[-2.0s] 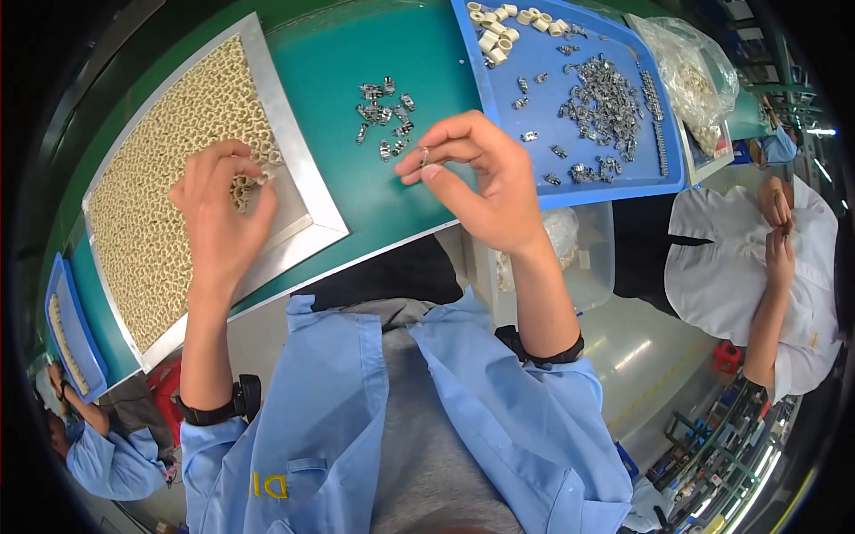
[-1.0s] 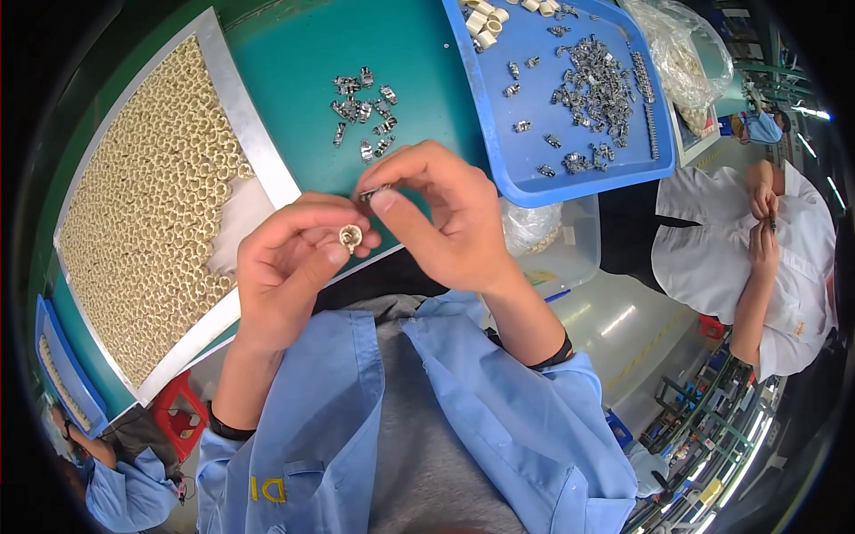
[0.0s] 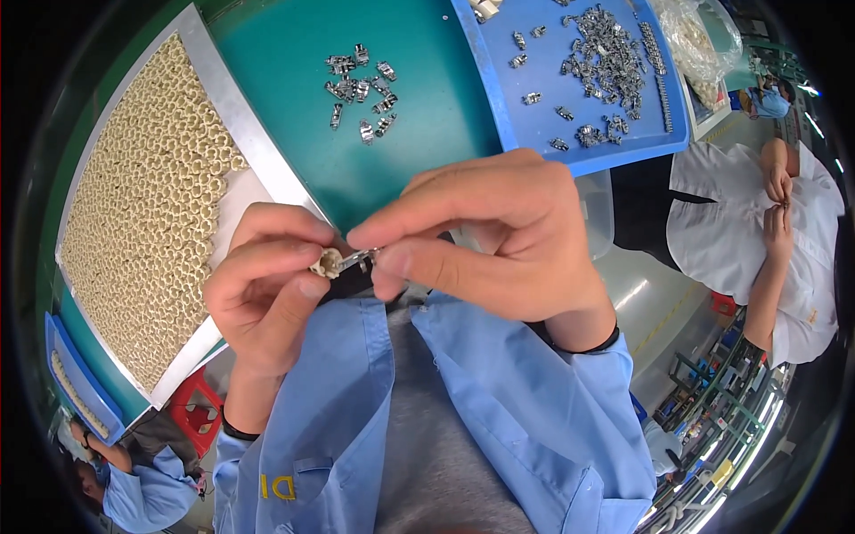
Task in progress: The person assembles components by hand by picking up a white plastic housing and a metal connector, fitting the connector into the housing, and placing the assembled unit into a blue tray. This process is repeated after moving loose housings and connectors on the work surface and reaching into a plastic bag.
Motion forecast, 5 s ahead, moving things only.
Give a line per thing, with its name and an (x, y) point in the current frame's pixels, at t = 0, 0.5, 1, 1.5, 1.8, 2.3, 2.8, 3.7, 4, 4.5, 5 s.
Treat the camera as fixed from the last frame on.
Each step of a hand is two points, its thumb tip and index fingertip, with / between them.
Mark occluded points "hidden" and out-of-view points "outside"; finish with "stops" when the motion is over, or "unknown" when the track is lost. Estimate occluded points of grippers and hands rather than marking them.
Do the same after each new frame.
cream plastic housing: (327, 263) (323, 283) (339, 295) (317, 206) (326, 204) (347, 176) (397, 196) (423, 226) (416, 233) (415, 222) (403, 145)
metal connector: (357, 258) (344, 287) (334, 230) (329, 193) (338, 198) (363, 167) (416, 190) (430, 216) (435, 225) hidden hidden
white cylindrical plastic cap: hidden hidden hidden hidden outside (532, 6) (443, 174) (458, 215) (462, 224) (449, 212) (470, 130)
left hand: (319, 287)/(312, 248) (315, 310)/(300, 264) (329, 324)/(325, 272) (310, 231)/(312, 178) (316, 228)/(322, 178) (349, 200)/(354, 144) (382, 223)/(393, 181) (397, 252)/(423, 213) (397, 256)/(415, 217) (405, 242)/(421, 197) (406, 162)/(407, 126)
right hand: (387, 272)/(363, 245) (361, 306)/(364, 262) (355, 308)/(361, 264) (464, 93)/(448, 42) (502, 3)/outside (535, 22)/(522, 14) (454, 175)/(434, 140) (460, 234)/(455, 182) (457, 246)/(453, 191) (443, 225)/(437, 178) (434, 150)/(425, 110)

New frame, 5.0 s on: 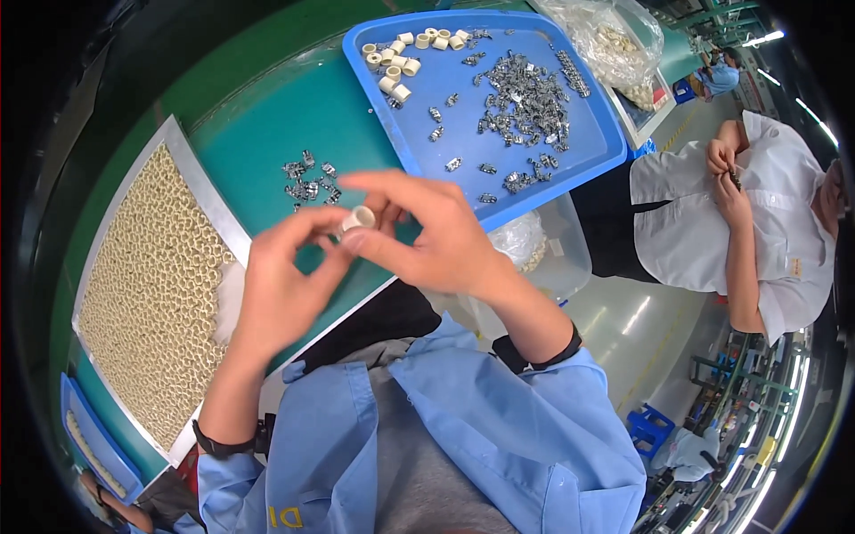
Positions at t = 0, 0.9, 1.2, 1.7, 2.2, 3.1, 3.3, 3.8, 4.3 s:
white cylindrical plastic cap: (359, 220) outside (369, 1) (369, 1) hidden hidden hidden hidden hidden
cream plastic housing: hidden hidden hidden hidden (228, 260) (296, 318) (306, 328) (306, 341) (310, 340)
metal connector: hidden hidden hidden (428, 138) (344, 253) (332, 291) (322, 322) (321, 338) (319, 344)
left hand: (348, 244)/(343, 216) (358, 19)/(349, 15) (337, 17)/(329, 8) (206, 259)/(199, 241) (230, 268)/(223, 260) (298, 333)/(289, 302) (305, 344)/(297, 308) (309, 358)/(301, 327) (305, 361)/(294, 323)
right hand: (361, 233)/(349, 203) (443, 116)/(439, 106) (446, 121)/(437, 113) (441, 139)/(430, 128) (362, 255)/(355, 252) (351, 290)/(335, 279) (347, 317)/(329, 308) (350, 338)/(329, 329) (337, 339)/(309, 327)

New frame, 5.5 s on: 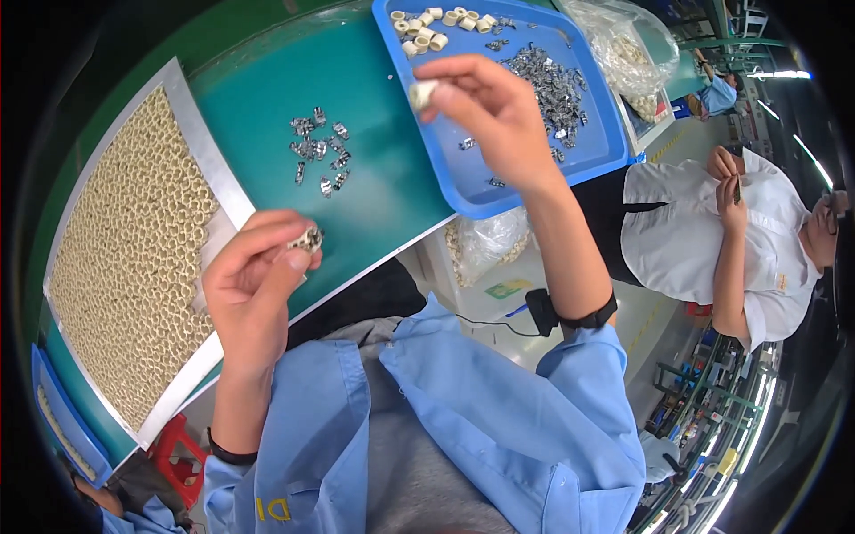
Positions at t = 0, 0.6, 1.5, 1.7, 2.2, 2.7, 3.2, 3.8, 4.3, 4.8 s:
cream plastic housing: (305, 240) (334, 279) hidden hidden hidden hidden hidden hidden hidden hidden
white cylindrical plastic cap: (423, 95) (357, 270) (352, 212) (368, 169) outside outside hidden hidden hidden hidden
cream plastic housing: hidden hidden hidden hidden hidden hidden hidden (201, 237) (242, 254) (294, 281)
metal connector: hidden hidden hidden hidden hidden (491, 45) (488, 63) (482, 94) (379, 223) (317, 294)
left hand: (301, 257)/(300, 224) (326, 300)/(326, 267) (336, 223)/(345, 190) (352, 186)/(358, 160) outside outside (198, 71)/(198, 53) (205, 243)/(193, 234) (245, 265)/(230, 249) (290, 283)/(274, 257)
right hand: (434, 93)/(417, 81) (365, 280)/(351, 248) (360, 224)/(343, 193) (385, 179)/(366, 148) (490, 46)/(489, 32) (493, 56)/(499, 47) (494, 40)/(495, 30) (487, 94)/(483, 85) (395, 221)/(388, 201) (329, 314)/(349, 287)

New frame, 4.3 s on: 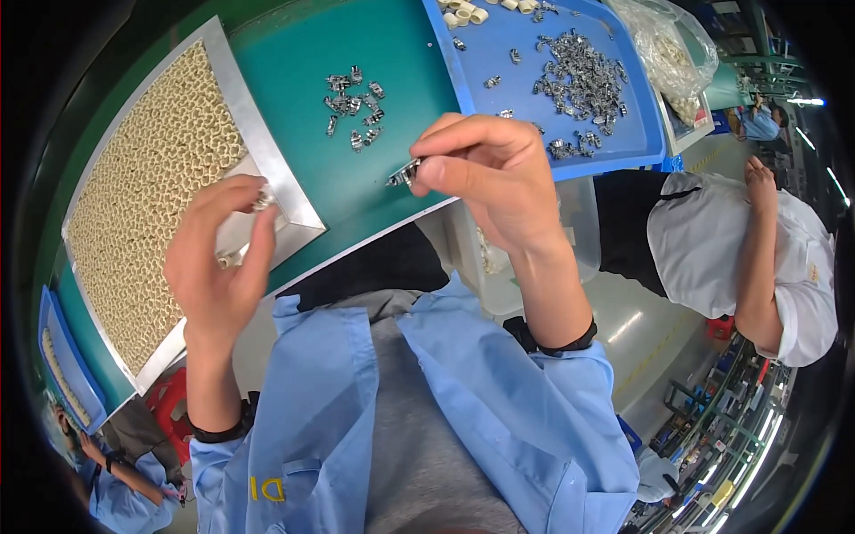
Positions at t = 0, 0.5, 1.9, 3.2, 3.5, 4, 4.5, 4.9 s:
cream plastic housing: (262, 199) (310, 221) (303, 189) (336, 188) (332, 96) hidden hidden hidden
metal connector: (405, 172) (331, 229) (306, 186) hidden hidden hidden hidden hidden
white cylindrical plastic cap: hidden hidden (482, 18) (359, 181) (353, 85) outside hidden hidden
metal connector: hidden hidden hidden hidden hidden (504, 59) (510, 56) (519, 49)
left hand: (265, 211)/(251, 191) (307, 226)/(292, 192) (308, 197)/(304, 174) (348, 203)/(341, 167) (341, 103)/(340, 84) outside outside (217, 76)/(221, 53)
right hand: (421, 172)/(415, 150) (341, 252)/(365, 221) (486, 24)/(487, 10) (384, 193)/(354, 156) (448, 121)/(435, 60) (513, 69)/(509, 55) (522, 60)/(514, 50) (519, 57)/(512, 44)

